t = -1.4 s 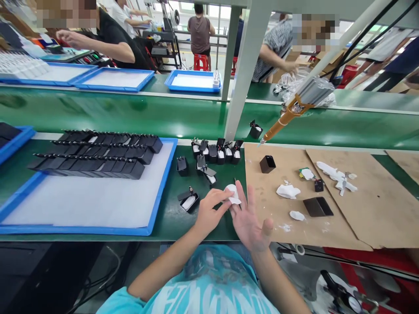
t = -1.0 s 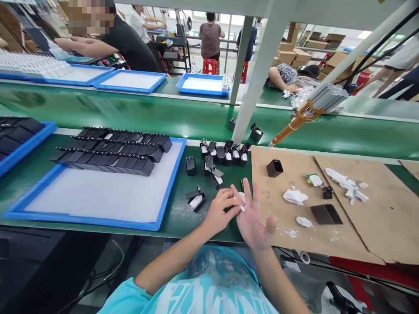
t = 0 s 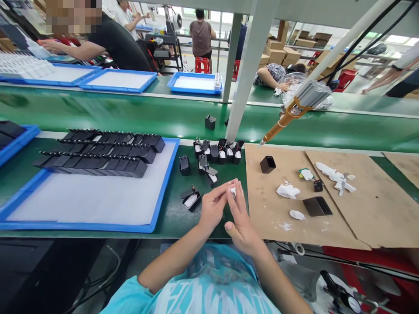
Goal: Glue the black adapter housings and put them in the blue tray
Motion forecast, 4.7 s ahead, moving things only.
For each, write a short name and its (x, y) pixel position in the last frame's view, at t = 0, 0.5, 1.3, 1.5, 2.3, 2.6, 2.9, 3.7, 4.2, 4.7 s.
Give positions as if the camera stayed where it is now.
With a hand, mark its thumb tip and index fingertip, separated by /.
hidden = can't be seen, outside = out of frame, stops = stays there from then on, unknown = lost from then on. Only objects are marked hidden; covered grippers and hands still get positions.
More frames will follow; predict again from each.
white tissue: (233, 191) (228, 191) (235, 208) (231, 211) (217, 193) stops
black adapter housing: (210, 122) (210, 122) (210, 122) (210, 122) (161, 121) (161, 121) (173, 132) (180, 145) hidden hidden
black adapter housing: (227, 122) (227, 122) (227, 122) (227, 122) (227, 122) (192, 126) (170, 128) (183, 145) hidden hidden
left hand: (230, 190)/(236, 184) (228, 190)/(232, 186) (237, 194)/(243, 195) (233, 188)/(239, 186) (150, 179)/(156, 172) (148, 183)/(155, 174) (151, 185)/(155, 174) (153, 184)/(160, 175) (157, 184)/(164, 178) (184, 175)/(177, 159)
right hand: (224, 226)/(228, 190) (220, 217)/(227, 187) (220, 240)/(233, 211) (238, 217)/(233, 203) (163, 119)/(164, 112) (160, 121)/(163, 117) (169, 128)/(172, 125) (179, 145)/(181, 141) (173, 140)/(179, 138) (297, 128)/(320, 115)

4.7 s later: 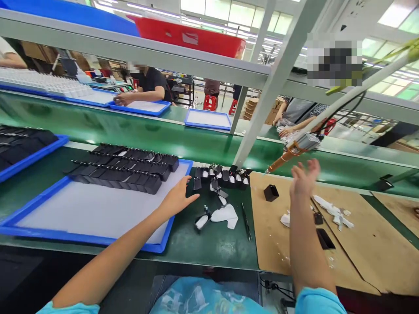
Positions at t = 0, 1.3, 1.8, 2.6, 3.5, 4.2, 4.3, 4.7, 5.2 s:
white tissue: (226, 215) (226, 215) (232, 216) (249, 210) (236, 239) (232, 248) (230, 253) (232, 220) (234, 226)
left hand: (197, 194)/(192, 179) (231, 214)/(239, 222) (232, 217)/(225, 215) (242, 207)/(243, 207) (241, 235)/(243, 228) (242, 239)/(244, 236) (240, 237)/(243, 237) (227, 217)/(233, 209) (227, 221)/(230, 208)
right hand: (297, 164)/(314, 156) (267, 308)/(264, 225) (288, 235)/(274, 207) (272, 218)/(263, 200) (275, 253)/(251, 212) (278, 258)/(244, 216) (280, 257)/(245, 216) (295, 249)/(251, 217) (250, 238)/(248, 215)

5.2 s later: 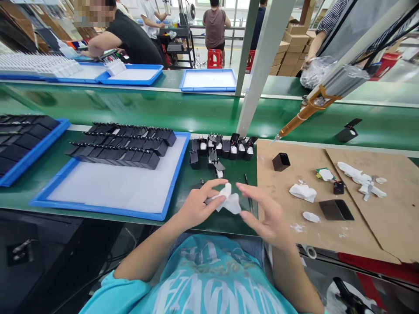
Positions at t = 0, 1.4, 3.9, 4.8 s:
white tissue: (227, 201) (225, 205) (229, 179) (229, 179)
left hand: (221, 196)/(225, 182) (228, 194)/(232, 191) (189, 176)/(199, 172) (214, 194)/(211, 176)
right hand: (243, 214)/(241, 191) (235, 197)/(232, 190) (215, 218)/(167, 199) (260, 195)/(231, 175)

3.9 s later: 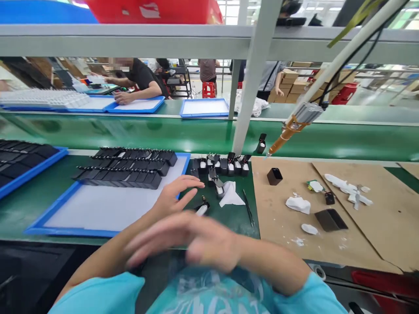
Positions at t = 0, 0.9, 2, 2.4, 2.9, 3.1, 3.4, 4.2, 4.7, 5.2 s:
white tissue: (230, 195) (230, 195) (232, 196) (231, 196) (239, 207) (238, 215) (230, 229) (190, 230) (184, 239) (202, 255)
black adapter housing with open lid: (261, 146) (261, 146) (261, 146) (261, 146) (261, 146) (261, 146) (261, 146) (186, 143) (181, 150) (182, 177)
left hand: (193, 192)/(202, 187) (217, 207)/(213, 190) (232, 192)/(231, 186) (233, 185)/(233, 187) (243, 199)/(244, 195) (239, 203)/(241, 202) (231, 204)/(232, 215) (183, 227)/(187, 222) (180, 228)/(186, 229) (198, 241)/(203, 243)
right hand: (221, 219)/(182, 207) (258, 206)/(231, 189) (296, 212)/(274, 191) (296, 214)/(272, 191) (285, 210)/(258, 187) (274, 213)/(247, 192) (267, 239)/(240, 201) (183, 140)/(188, 137) (180, 148)/(179, 140) (185, 185)/(179, 175)

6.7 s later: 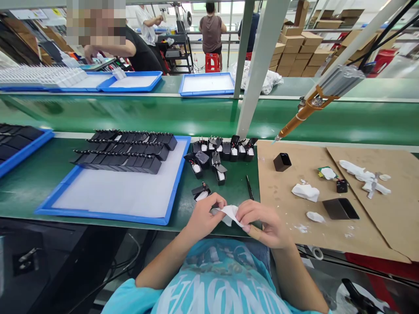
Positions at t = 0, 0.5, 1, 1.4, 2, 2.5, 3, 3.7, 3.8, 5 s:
white tissue: (229, 214) (226, 218) (227, 211) (221, 212) (221, 228) (228, 218) (224, 213) (224, 202) (223, 204) (276, 189)
left hand: (224, 209)/(223, 210) (222, 209)/(223, 206) (226, 215)/(226, 199) (225, 206)/(227, 205) (227, 219)/(232, 210) (225, 205)/(228, 206) (220, 202)/(219, 194) (217, 197)/(221, 192) (217, 199)/(221, 193) (211, 202)/(211, 216)
right hand: (246, 227)/(241, 227) (247, 213)/(241, 204) (237, 213)/(236, 213) (245, 214)/(241, 201) (270, 194)/(233, 190) (271, 243)/(227, 200) (293, 218)/(244, 183) (219, 232)/(216, 199) (219, 228)/(216, 199) (285, 186)/(283, 183)

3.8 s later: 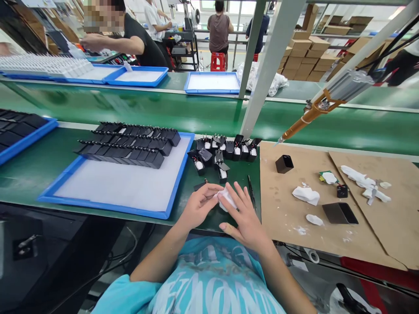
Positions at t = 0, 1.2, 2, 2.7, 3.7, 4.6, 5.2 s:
white tissue: (226, 200) (280, 188) (265, 183) (265, 183) (265, 183) hidden hidden
gold glue dispenser: (319, 106) (319, 106) (317, 107) (275, 149) (242, 152) (236, 156) (284, 156)
black adapter housing with white filling: (203, 189) (203, 189) (203, 189) (202, 193) (204, 198) (211, 197) (207, 192)
left hand: (218, 196)/(223, 190) (213, 198)/(213, 212) (185, 195)/(189, 195) (205, 195)/(205, 185) (212, 201)/(209, 193) (217, 201)/(215, 185) (213, 191)/(217, 183)
right hand: (220, 225)/(218, 195) (286, 187)/(285, 184) (285, 135)/(301, 119) (256, 165)/(254, 152) (252, 173)/(242, 157) (260, 176)/(237, 156) (285, 182)/(265, 163)

